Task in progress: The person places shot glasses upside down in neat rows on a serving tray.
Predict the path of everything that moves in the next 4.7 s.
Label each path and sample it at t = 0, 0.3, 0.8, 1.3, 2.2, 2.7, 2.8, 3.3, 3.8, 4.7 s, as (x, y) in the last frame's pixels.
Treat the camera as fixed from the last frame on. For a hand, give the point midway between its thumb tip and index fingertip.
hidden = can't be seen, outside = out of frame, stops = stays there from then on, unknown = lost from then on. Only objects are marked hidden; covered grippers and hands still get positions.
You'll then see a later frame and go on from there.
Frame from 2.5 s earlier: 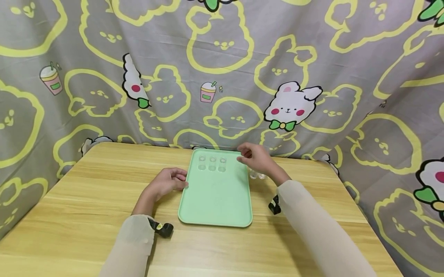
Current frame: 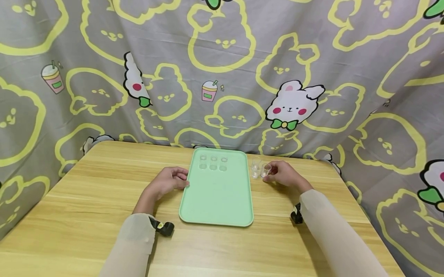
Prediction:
clear shot glass: (266, 171) (266, 171) (266, 171) (273, 166) (249, 153) (230, 152) (226, 153) (213, 155) (207, 162) (204, 168)
right hand: (265, 176) (264, 175) (265, 177) (271, 171) (250, 163) (233, 162) (228, 161) (215, 160) (209, 164) (205, 167)

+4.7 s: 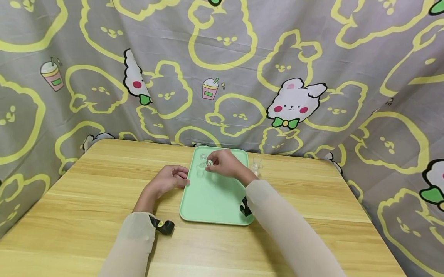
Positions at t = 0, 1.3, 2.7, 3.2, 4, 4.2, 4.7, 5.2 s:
right hand: (205, 166) (200, 166) (240, 157) (256, 160) (262, 169) (263, 171) (260, 175) (258, 178)

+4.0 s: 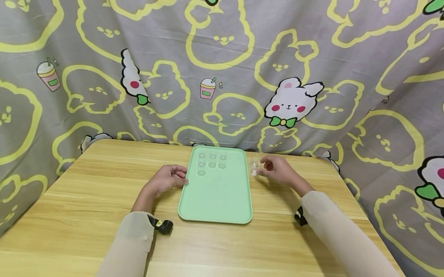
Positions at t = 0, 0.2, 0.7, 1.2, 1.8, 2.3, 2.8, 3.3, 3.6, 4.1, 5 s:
clear shot glass: (255, 169) (255, 169) (255, 169) (255, 169) (256, 168) (257, 164) (224, 190) (224, 190) (224, 190) (223, 195) (221, 175)
right hand: (260, 168) (261, 170) (258, 174) (257, 177) (257, 175) (261, 170) (243, 159) (223, 178) (224, 186) (227, 196) (226, 176)

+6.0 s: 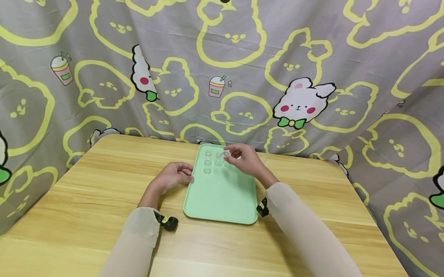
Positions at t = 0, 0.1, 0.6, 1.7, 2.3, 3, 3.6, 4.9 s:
clear shot glass: (222, 158) (222, 159) (219, 164) (218, 167) stops
right hand: (224, 155) (223, 155) (218, 160) (215, 164) (216, 162) (230, 157) (254, 156) (263, 164)

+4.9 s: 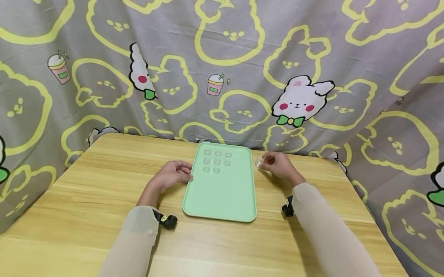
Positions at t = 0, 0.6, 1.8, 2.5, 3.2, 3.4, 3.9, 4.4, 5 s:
clear shot glass: (260, 160) (260, 160) (262, 151) (257, 150) (249, 151) (247, 151) (238, 155) (233, 161) (230, 165)
right hand: (262, 163) (259, 165) (262, 156) (259, 155) (252, 155) (251, 156) (242, 154) (233, 157) (228, 161)

